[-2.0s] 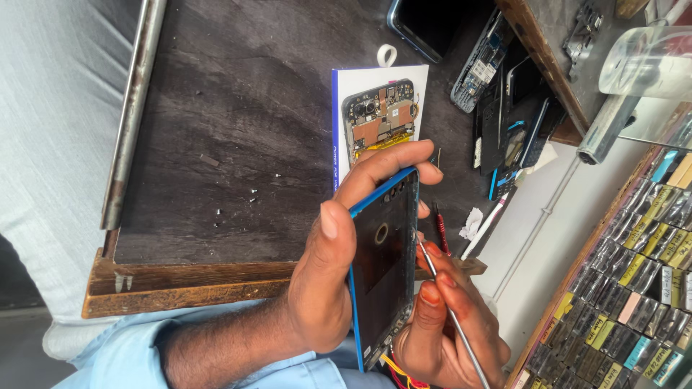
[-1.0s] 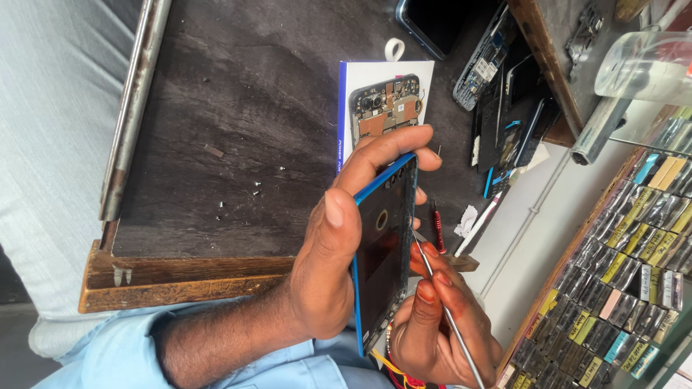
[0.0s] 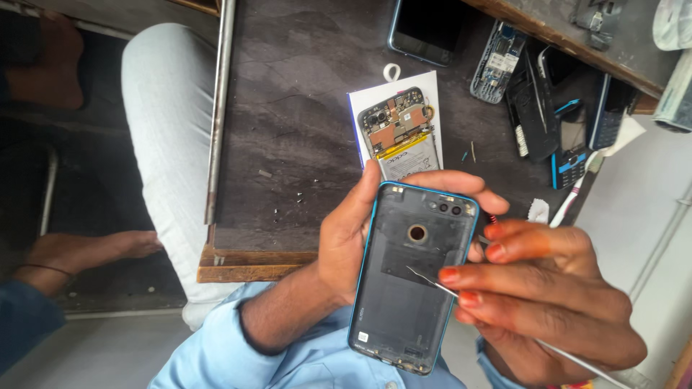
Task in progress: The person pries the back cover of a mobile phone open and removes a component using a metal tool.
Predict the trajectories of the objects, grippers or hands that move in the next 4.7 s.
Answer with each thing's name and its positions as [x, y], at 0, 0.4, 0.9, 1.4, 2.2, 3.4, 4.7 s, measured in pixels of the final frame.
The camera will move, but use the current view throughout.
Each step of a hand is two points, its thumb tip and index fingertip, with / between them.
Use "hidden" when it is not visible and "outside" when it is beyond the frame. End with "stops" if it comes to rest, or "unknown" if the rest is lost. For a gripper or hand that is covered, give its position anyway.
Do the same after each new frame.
blue phone back cover: [411, 278] [400, 290] [394, 296] [391, 292] [395, 294] [403, 263] [395, 260]
thin metal blade tool: [530, 337] [524, 284] [484, 271] [514, 284] [521, 279] [596, 288] [569, 302]
left hand: [369, 157]/[471, 183] [374, 161]/[452, 214] [379, 174]/[443, 214] [380, 173]/[441, 216] [385, 171]/[435, 200] [439, 98]/[504, 208] [442, 112]/[501, 168]
right hand: [456, 307]/[471, 293] [415, 266]/[432, 234] [393, 268]/[388, 232] [421, 243]/[411, 213] [467, 231]/[442, 209] [445, 245]/[449, 221] [437, 259]/[435, 239]

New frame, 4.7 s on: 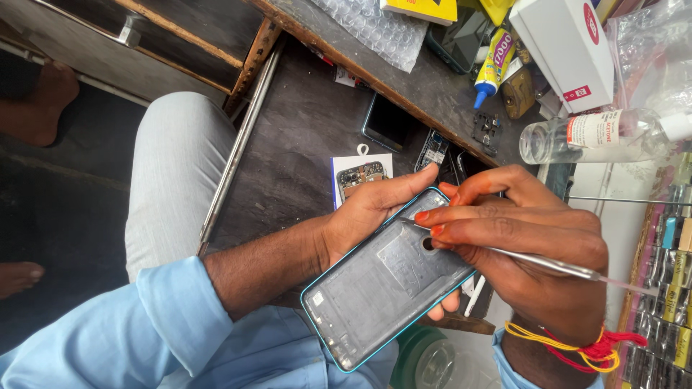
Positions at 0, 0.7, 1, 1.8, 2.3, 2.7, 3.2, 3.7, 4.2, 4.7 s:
thin metal blade tool: [527, 257] [529, 260] [530, 258] [532, 272] [528, 273] [531, 276] [531, 276] [528, 276] stops
left hand: [426, 165]/[468, 203] [428, 165]/[465, 202] [425, 166]/[467, 203] [430, 171]/[474, 230] [429, 171]/[477, 222] [430, 172]/[473, 226] [430, 174]/[473, 237] [427, 174]/[468, 227] [427, 175]/[470, 224] [430, 175]/[470, 235]
right hand: [438, 247]/[441, 224] [441, 244]/[438, 222] [443, 245]/[439, 222] [445, 260]/[439, 233] [441, 258]/[432, 235] [445, 262]/[433, 236] [442, 262]/[432, 237] [439, 263]/[429, 237] [440, 263]/[434, 232] [439, 267]/[430, 242]

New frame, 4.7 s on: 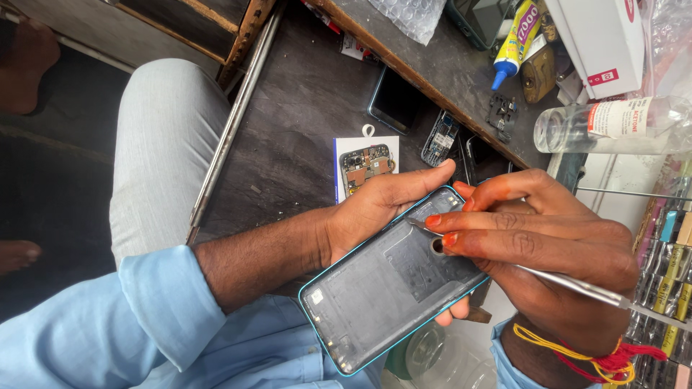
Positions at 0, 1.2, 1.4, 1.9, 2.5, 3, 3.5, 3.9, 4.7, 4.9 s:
thin metal blade tool: [551, 277] [552, 282] [554, 278] [554, 278] [547, 278] [550, 269] [547, 276] [542, 280] [545, 252] [543, 254]
left hand: [447, 162]/[487, 227] [445, 165]/[487, 226] [444, 162]/[488, 217] [445, 164]/[488, 222] [444, 164]/[485, 225] [447, 164]/[488, 222] [446, 166]/[487, 224] [445, 166]/[486, 235] [446, 164]/[482, 241] [446, 165]/[483, 241]
right hand: [455, 261]/[448, 234] [455, 258]/[451, 232] [456, 256]/[454, 227] [457, 260]/[453, 231] [455, 261]/[446, 234] [454, 253]/[457, 223] [454, 256]/[447, 233] [448, 262]/[447, 236] [449, 243]/[466, 208] [447, 244]/[461, 212]

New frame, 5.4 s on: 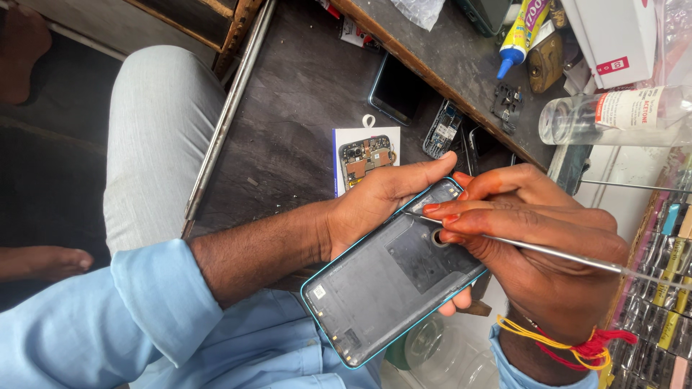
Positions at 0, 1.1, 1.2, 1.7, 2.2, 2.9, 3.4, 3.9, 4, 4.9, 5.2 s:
blue phone back cover: [397, 272] [397, 275] [397, 275] [395, 275] [395, 275] [396, 276] [396, 278] [392, 284] stops
thin metal blade tool: [543, 250] [549, 246] [550, 246] [549, 248] [543, 263] [551, 249] [554, 245] [541, 249] [538, 248] [529, 250] [527, 252]
left hand: [445, 153]/[479, 226] [448, 156]/[479, 237] [447, 156]/[479, 232] [444, 155]/[483, 226] [448, 156]/[490, 226] [447, 160]/[486, 227] [447, 158]/[482, 249] [450, 165]/[494, 239] [450, 167]/[489, 239] [446, 165]/[484, 260] [445, 166]/[483, 264]
right hand: [447, 242]/[454, 209] [454, 238]/[463, 204] [456, 238]/[465, 205] [451, 235]/[464, 202] [447, 251]/[449, 222] [454, 238]/[464, 209] [461, 243]/[474, 213] [446, 245]/[454, 214] [445, 245]/[451, 213] [445, 252]/[443, 218] [443, 254]/[440, 223]

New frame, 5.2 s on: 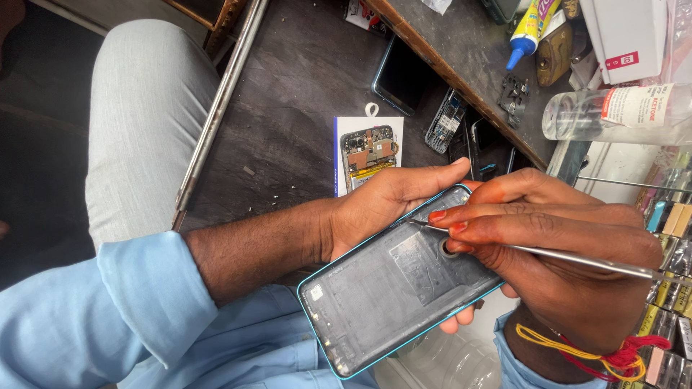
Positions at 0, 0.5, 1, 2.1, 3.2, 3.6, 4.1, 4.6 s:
thin metal blade tool: [551, 253] [548, 257] [541, 263] [539, 268] [536, 257] [534, 261] stops
left hand: [461, 159]/[497, 262] [460, 159]/[497, 242] [463, 157]/[506, 222] [465, 158]/[504, 238] [457, 156]/[503, 234] [459, 155]/[507, 220] [460, 156]/[507, 223] [459, 161]/[500, 244]
right hand: [459, 251]/[459, 220] [456, 259]/[462, 224] [449, 265]/[443, 225] [452, 266]/[444, 233] [454, 261]/[445, 227] [443, 265]/[440, 232] [444, 268]/[438, 234] [449, 263]/[444, 232]

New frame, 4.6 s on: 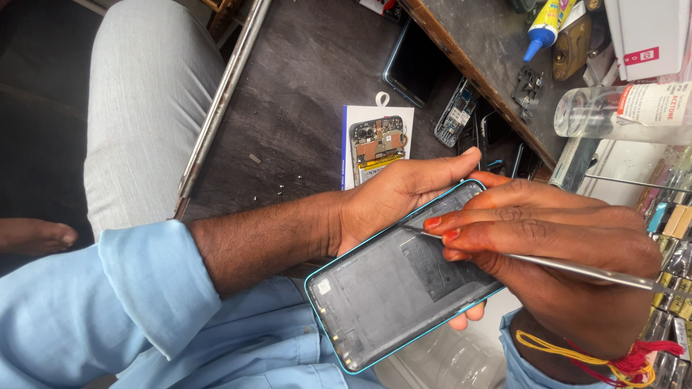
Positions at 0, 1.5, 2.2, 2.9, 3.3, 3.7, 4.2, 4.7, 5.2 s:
blue phone back cover: [407, 277] [403, 275] [449, 230] [455, 238] [453, 236] [452, 233] [453, 232] [456, 230] [458, 230]
thin metal blade tool: [551, 264] [542, 285] [531, 333] [424, 311] [419, 309] [425, 307] [428, 306] [434, 303] [435, 302]
left hand: [472, 154]/[511, 241] [469, 151]/[508, 251] [429, 109]/[510, 158] [403, 133]/[478, 173] [400, 133]/[472, 174] [398, 132]/[470, 171] [401, 131]/[472, 170] stops
right hand: [461, 260]/[458, 227] [454, 267]/[441, 251] [460, 300]/[486, 289] [406, 298]/[422, 294] [398, 301]/[413, 288] [410, 295]/[423, 289] [404, 289]/[420, 288] [405, 283]/[427, 284] [411, 287]/[430, 283]

